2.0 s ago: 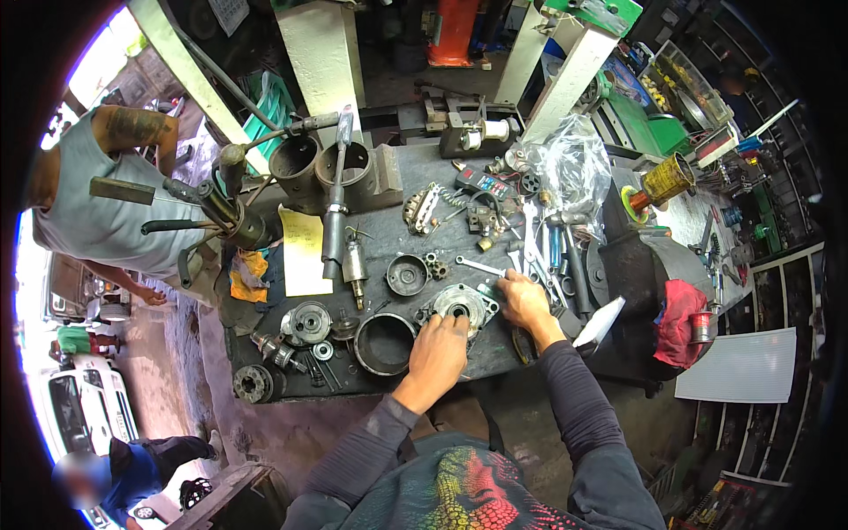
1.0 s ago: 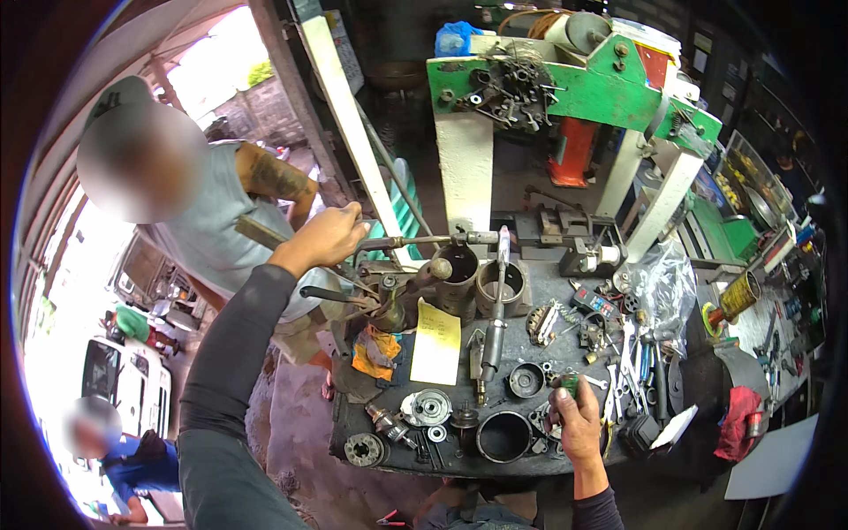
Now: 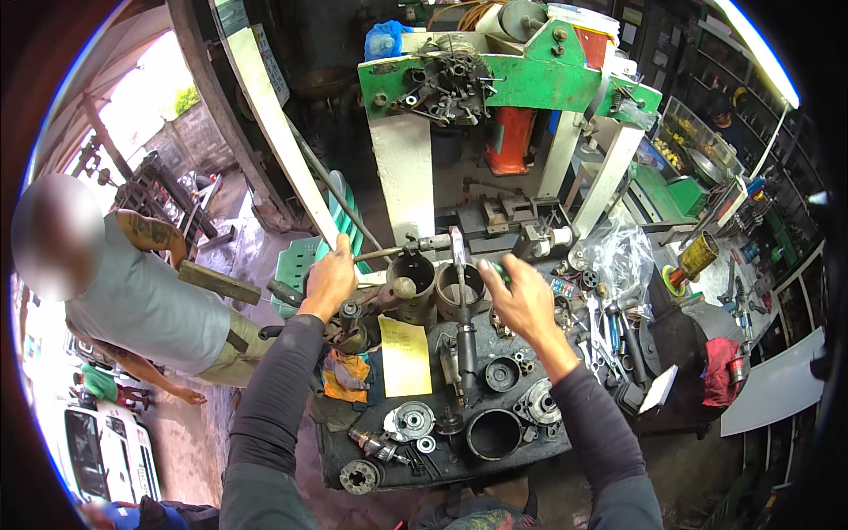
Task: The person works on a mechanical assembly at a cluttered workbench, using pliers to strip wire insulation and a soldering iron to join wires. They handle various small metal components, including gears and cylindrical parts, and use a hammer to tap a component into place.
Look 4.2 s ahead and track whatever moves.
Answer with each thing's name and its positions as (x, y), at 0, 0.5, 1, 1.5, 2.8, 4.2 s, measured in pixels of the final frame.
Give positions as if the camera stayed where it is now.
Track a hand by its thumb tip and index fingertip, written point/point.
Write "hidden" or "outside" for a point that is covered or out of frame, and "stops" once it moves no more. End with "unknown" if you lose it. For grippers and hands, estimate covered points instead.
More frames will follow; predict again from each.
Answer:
green lighter: (501, 274) (545, 299) (580, 319) hidden (576, 384) (576, 384)
long soldering iron: (465, 318) (465, 318) (465, 318) (465, 319) (479, 337) (479, 337)
left hand: (349, 257)/(341, 247) (351, 254)/(341, 246) (352, 253)/(339, 246) (352, 253)/(336, 246) (534, 406)/(524, 400) (693, 444)/(692, 441)
right hand: (480, 268)/(505, 276) (449, 233)/(473, 231) (573, 321)/(590, 325) (465, 337)/(469, 340) (635, 492)/(636, 490) (730, 234)/(725, 225)

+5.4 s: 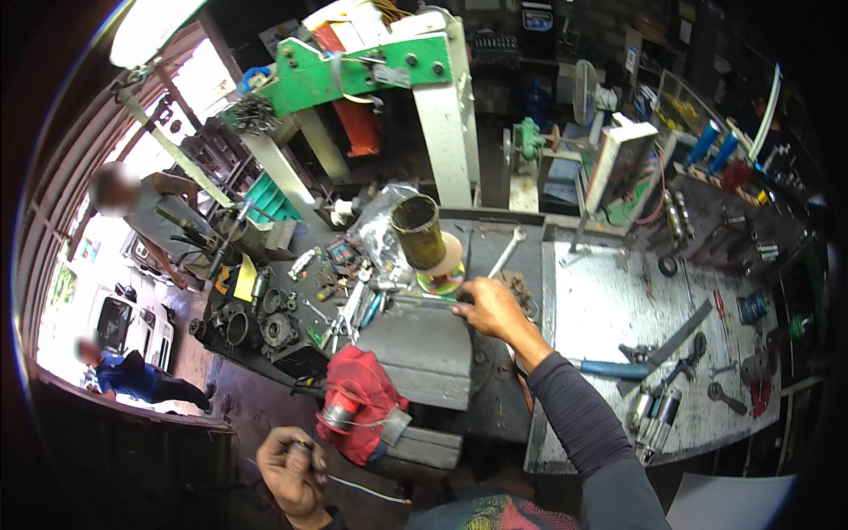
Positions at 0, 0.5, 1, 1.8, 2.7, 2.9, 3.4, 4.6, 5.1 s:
short blue wire: (360, 488) (331, 466) (305, 460) (593, 482) (611, 470) (615, 467) (626, 455) (649, 406) (613, 406)
thin flat metal blade: (444, 302) (420, 211) (433, 214) (687, 382) (651, 378) (650, 379) (661, 376) (664, 387) (608, 249)
left hand: (297, 444)/(303, 440) (301, 432)/(311, 429) (273, 430)/(280, 424) (620, 427)/(607, 418) (615, 416)/(613, 415) (615, 412)/(614, 414) (627, 404)/(620, 407) (642, 407)/(641, 404) (604, 413)/(604, 404)
right hand: (454, 309)/(459, 294) (436, 202)/(437, 195) (442, 198)/(444, 190) (704, 379)/(699, 374) (657, 364)/(652, 363) (656, 366)/(651, 364) (670, 365)/(663, 362) (670, 370)/(663, 370) (636, 246)/(631, 234)

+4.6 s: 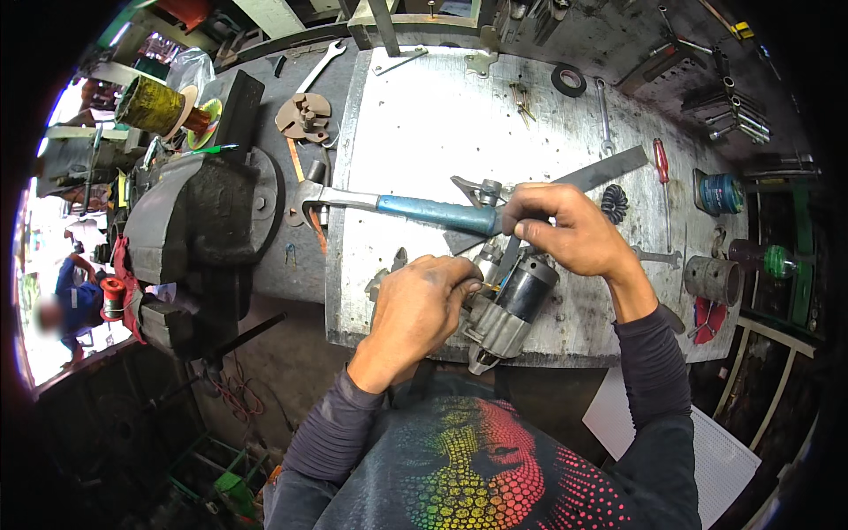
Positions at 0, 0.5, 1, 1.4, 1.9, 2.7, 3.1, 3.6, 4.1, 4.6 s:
short blue wire: (484, 285) (400, 275) (287, 291) (287, 287) (298, 245) (452, 306) (460, 305) (462, 303) (460, 302) (421, 293)
thin flat metal blade: (509, 258) (257, 33) (144, 92) (144, 84) (297, 143) (478, 273) (498, 266) (499, 271) (495, 278) (462, 233)
left hand: (468, 284)/(468, 277) (385, 284)/(390, 269) (277, 299)/(281, 284) (279, 295)/(282, 282) (278, 256)/(277, 245) (422, 304)/(426, 292) (431, 297)/(435, 286) (433, 291)/(440, 279) (430, 291)/(435, 278) (392, 285)/(395, 270)
right hand: (522, 233)/(512, 229) (299, 5)/outside (149, 88)/(152, 81) (145, 72)/(146, 66) (315, 85)/(306, 90) (502, 237)/(485, 235) (522, 227)/(504, 219) (526, 233)/(506, 224) (521, 240)/(507, 233) (483, 191)/(474, 187)

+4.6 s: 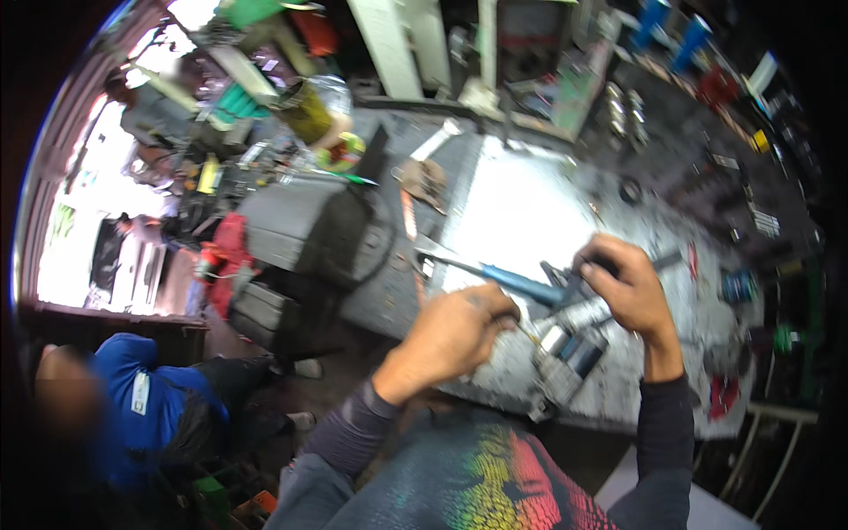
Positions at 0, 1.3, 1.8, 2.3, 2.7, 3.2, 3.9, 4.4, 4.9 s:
short blue wire: (526, 334) (406, 333) (402, 321) (413, 288) (466, 300) (498, 311) hidden hidden hidden
thin flat metal blade: (566, 294) hidden (300, 72) (443, 257) (487, 273) (523, 288) (634, 338) (602, 358) (591, 357)
left hand: (506, 325)/(509, 314) (393, 334)/(395, 326) (387, 322)/(389, 315) (393, 286)/(390, 277) (445, 297)/(444, 286) (480, 304)/(480, 295) (557, 297)/(561, 296) (565, 300)/(565, 303) (567, 299)/(571, 307)
right hand: (584, 268)/(577, 265) (294, 77)/(302, 71) (313, 59)/(310, 55) (457, 223)/(446, 221) (505, 241)/(495, 236) (547, 258)/(536, 255) (653, 328)/(647, 322) (621, 353)/(617, 348) (611, 350)/(606, 345)

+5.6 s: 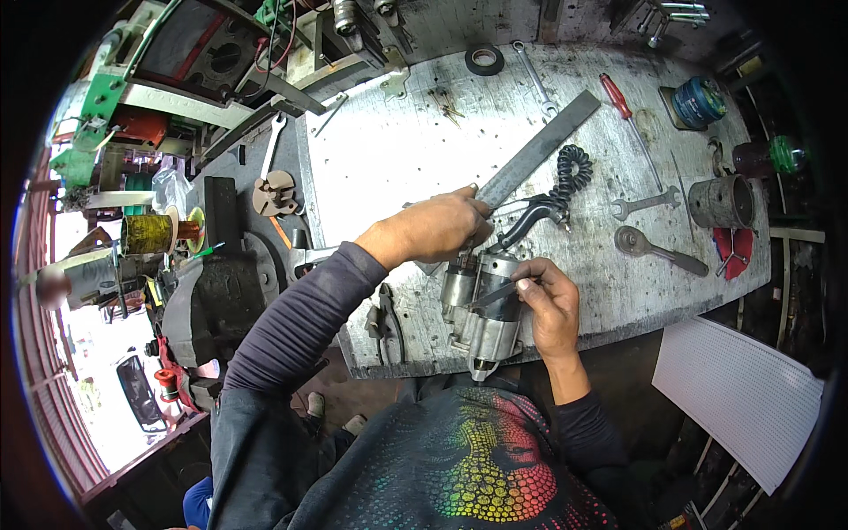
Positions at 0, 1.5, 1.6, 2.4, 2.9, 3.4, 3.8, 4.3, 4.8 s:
short blue wire: hidden hidden hidden (419, 290) (413, 312) (417, 316) hidden hidden hidden
thin flat metal blade: (494, 295) (482, 263) (480, 262) (481, 248) (437, 280) (470, 296) (374, 319) (381, 306) (287, 280)
left hand: (467, 244)/(477, 243) (449, 264)/(454, 260) (448, 264)/(454, 259) (470, 326)/(451, 322) (491, 330)/(479, 335) (397, 370)/(388, 356) (352, 413)/(346, 397) (305, 430)/(304, 419) (221, 404)/(214, 391)
right hand: (521, 282)/(515, 276) (506, 247)/(498, 242) (506, 244)/(497, 240) (499, 240)/(491, 235) (441, 256)/(433, 255) (493, 293)/(492, 283) (388, 328)/(391, 319) (388, 321)/(395, 305) (310, 304)/(303, 282)

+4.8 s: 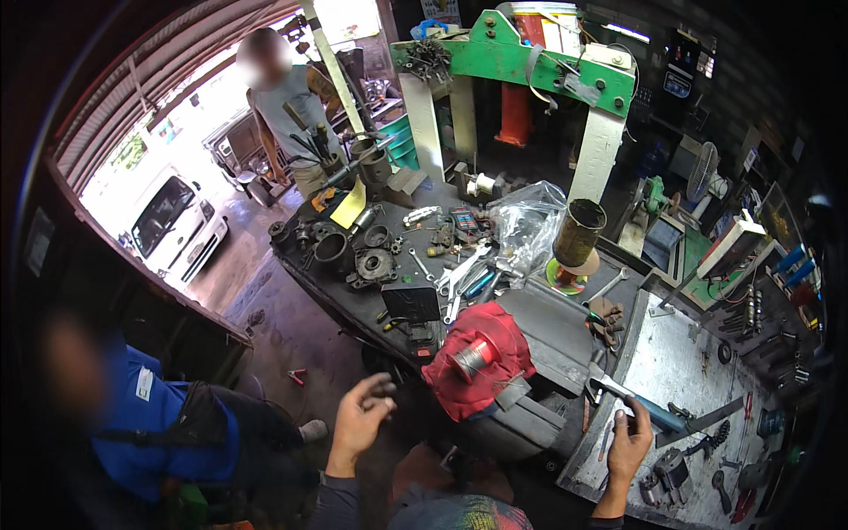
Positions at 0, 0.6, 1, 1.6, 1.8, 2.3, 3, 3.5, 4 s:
long soldering iron: (342, 176) (342, 176) (342, 176) (342, 176) (342, 176) (342, 176) (342, 176) (372, 171) (414, 183)
red spool of solder: (473, 358) (473, 358) (473, 358) (471, 351) (437, 331) (383, 342) (285, 248) (263, 212) hidden
left hand: (389, 402)/(389, 380) (429, 360)/(445, 344) (407, 350)/(422, 335) (459, 385)/(496, 332) (419, 373)/(467, 316) (402, 326)/(401, 354) (283, 231)/(297, 239) (268, 194)/(274, 199) (351, 124)/(353, 122)
right hand: (618, 417)/(626, 401) (552, 440)/(573, 424) (437, 399)/(447, 395) (483, 385)/(494, 368) (477, 376)/(483, 347) (468, 355)/(471, 336) (374, 193)/(392, 202) (367, 191)/(369, 194) (416, 206)/(427, 215)

